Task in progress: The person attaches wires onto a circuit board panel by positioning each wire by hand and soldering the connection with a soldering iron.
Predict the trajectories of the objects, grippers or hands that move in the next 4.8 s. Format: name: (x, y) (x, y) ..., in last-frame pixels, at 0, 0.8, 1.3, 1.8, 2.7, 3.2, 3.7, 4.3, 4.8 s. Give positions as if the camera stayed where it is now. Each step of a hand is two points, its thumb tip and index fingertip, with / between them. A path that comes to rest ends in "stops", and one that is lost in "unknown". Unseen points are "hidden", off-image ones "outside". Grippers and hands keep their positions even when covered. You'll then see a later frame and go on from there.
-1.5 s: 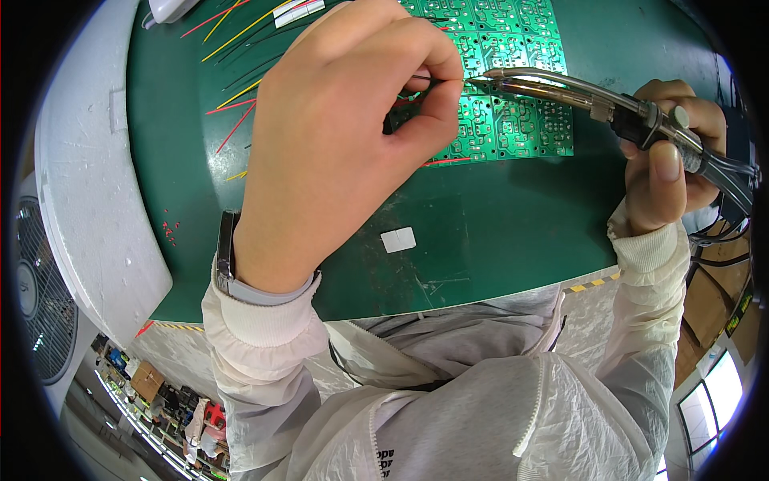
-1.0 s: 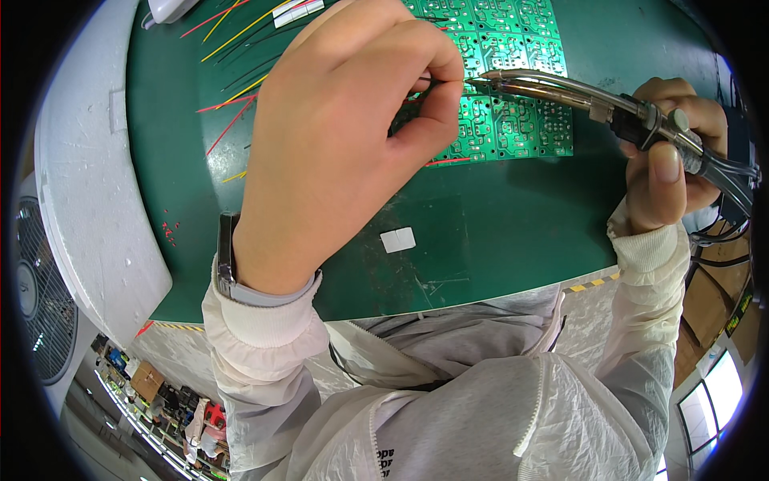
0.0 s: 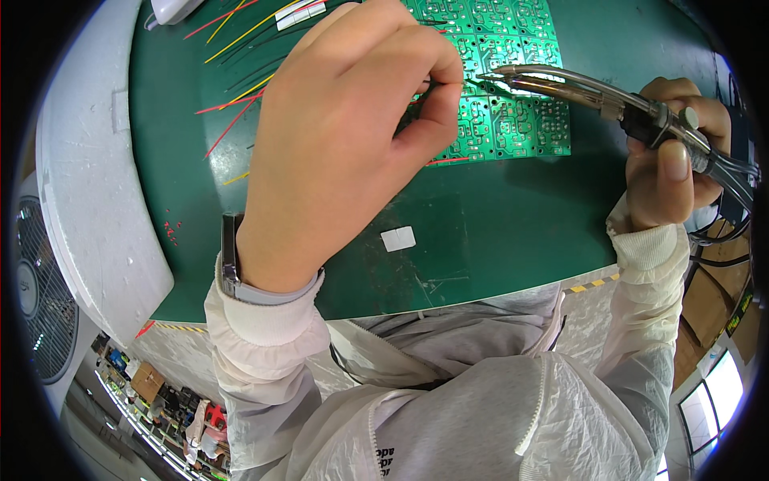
soldering iron with solder feed tube: (640, 118) (660, 52) (658, 53) (653, 49) (658, 55) (663, 60) (665, 78) (641, 150) (637, 151)
thin black wire: (427, 82) (350, 87) (350, 87) (350, 87) (350, 87) hidden hidden hidden hidden
left hand: (437, 86)/(445, 71) (37, 264)/(34, 237) (84, 217)/(83, 202) (74, 225)/(75, 219) (444, 220)/(469, 190) (478, 107)/(501, 78) (443, 111)/(458, 99) (436, 108)/(450, 104) unknown
right hand: (673, 155)/(673, 102) (658, 56)/(666, 50) (645, 48)/(656, 43) (646, 47)/(657, 41) (655, 51)/(659, 44) (660, 59)/(665, 50) (676, 92)/(681, 69) (666, 183)/(673, 137) (663, 183)/(671, 137)

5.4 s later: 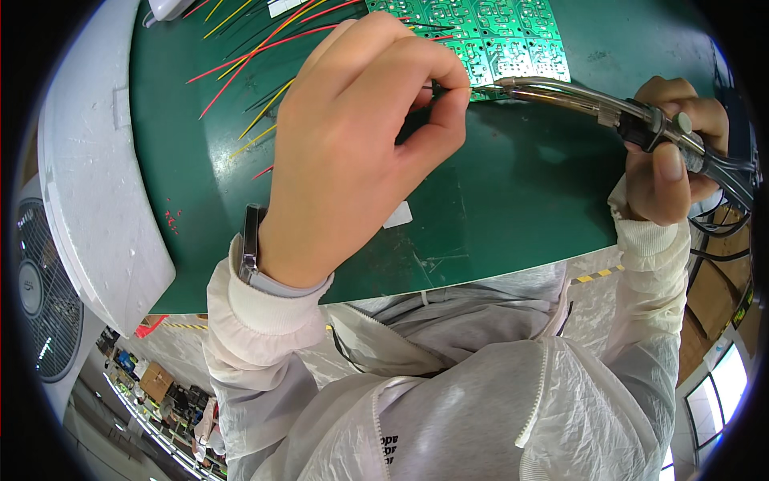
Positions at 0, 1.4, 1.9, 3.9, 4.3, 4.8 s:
soldering iron with solder feed tube: (638, 124) (639, 122) (631, 123) (635, 130) (636, 130) (655, 119)
thin black wire: (430, 88) (438, 85) (437, 86) (448, 90) (449, 89) hidden
left hand: (470, 90)/(482, 78) (455, 88)/(464, 80) (457, 91)/(476, 85) (465, 90)/(476, 87) (465, 95)/(481, 90) (477, 93)/(492, 89)
right hand: (667, 160)/(669, 106) (666, 158)/(664, 104) (663, 162)/(667, 107) (657, 168)/(671, 114) (660, 170)/(672, 109) (682, 160)/(692, 106)

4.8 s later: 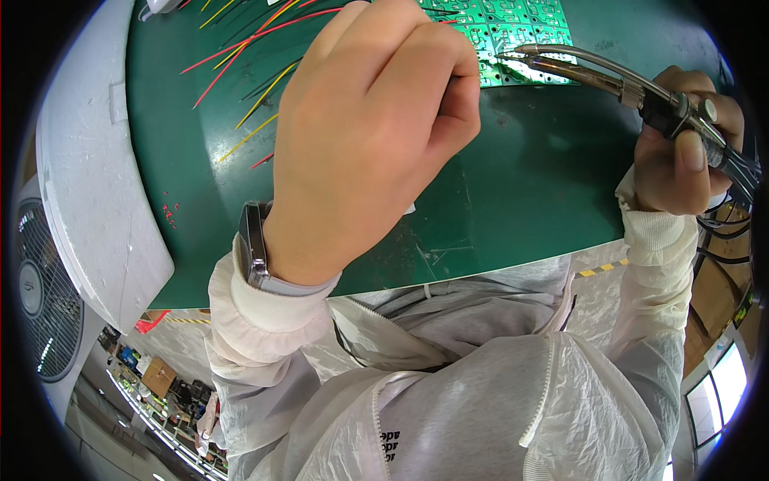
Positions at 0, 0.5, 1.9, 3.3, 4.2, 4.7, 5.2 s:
soldering iron with solder feed tube: (662, 109) (674, 46) hidden hidden hidden hidden hidden
green circuit board panel: (493, 17) (493, 17) (493, 17) (493, 17) (493, 17) outside outside
left hand: (479, 79)/(495, 73) (465, 72)/(476, 48) (72, 124)/(75, 115) unknown
right hand: (690, 153)/(699, 98) (695, 71)/(693, 50) unknown

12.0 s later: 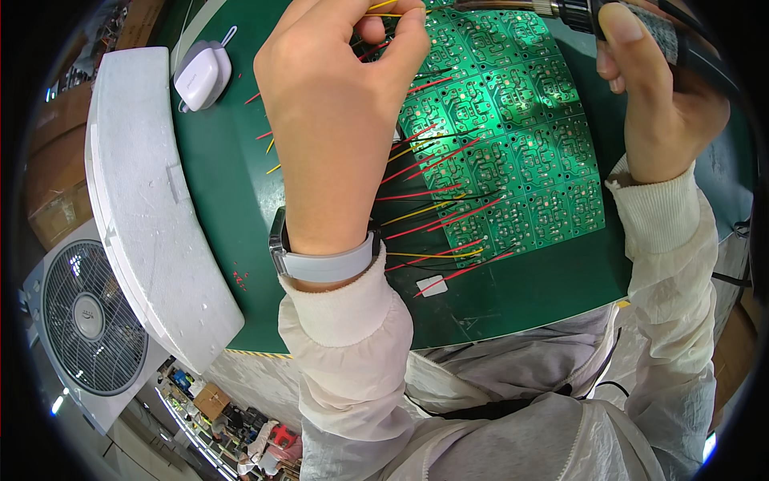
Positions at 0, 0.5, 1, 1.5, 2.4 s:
soldering iron with solder feed tube: (607, 19) (610, 15) (628, 4) (636, 25) (648, 68)
thin yellow wire: hidden hidden (385, 15) (352, 30) (352, 30)
thin yellow wire: hidden hidden (387, 1) (393, 26) (404, 75)
right hand: (609, 5)/(645, 29) (611, 4)/(646, 30) (637, 2)/outside unknown

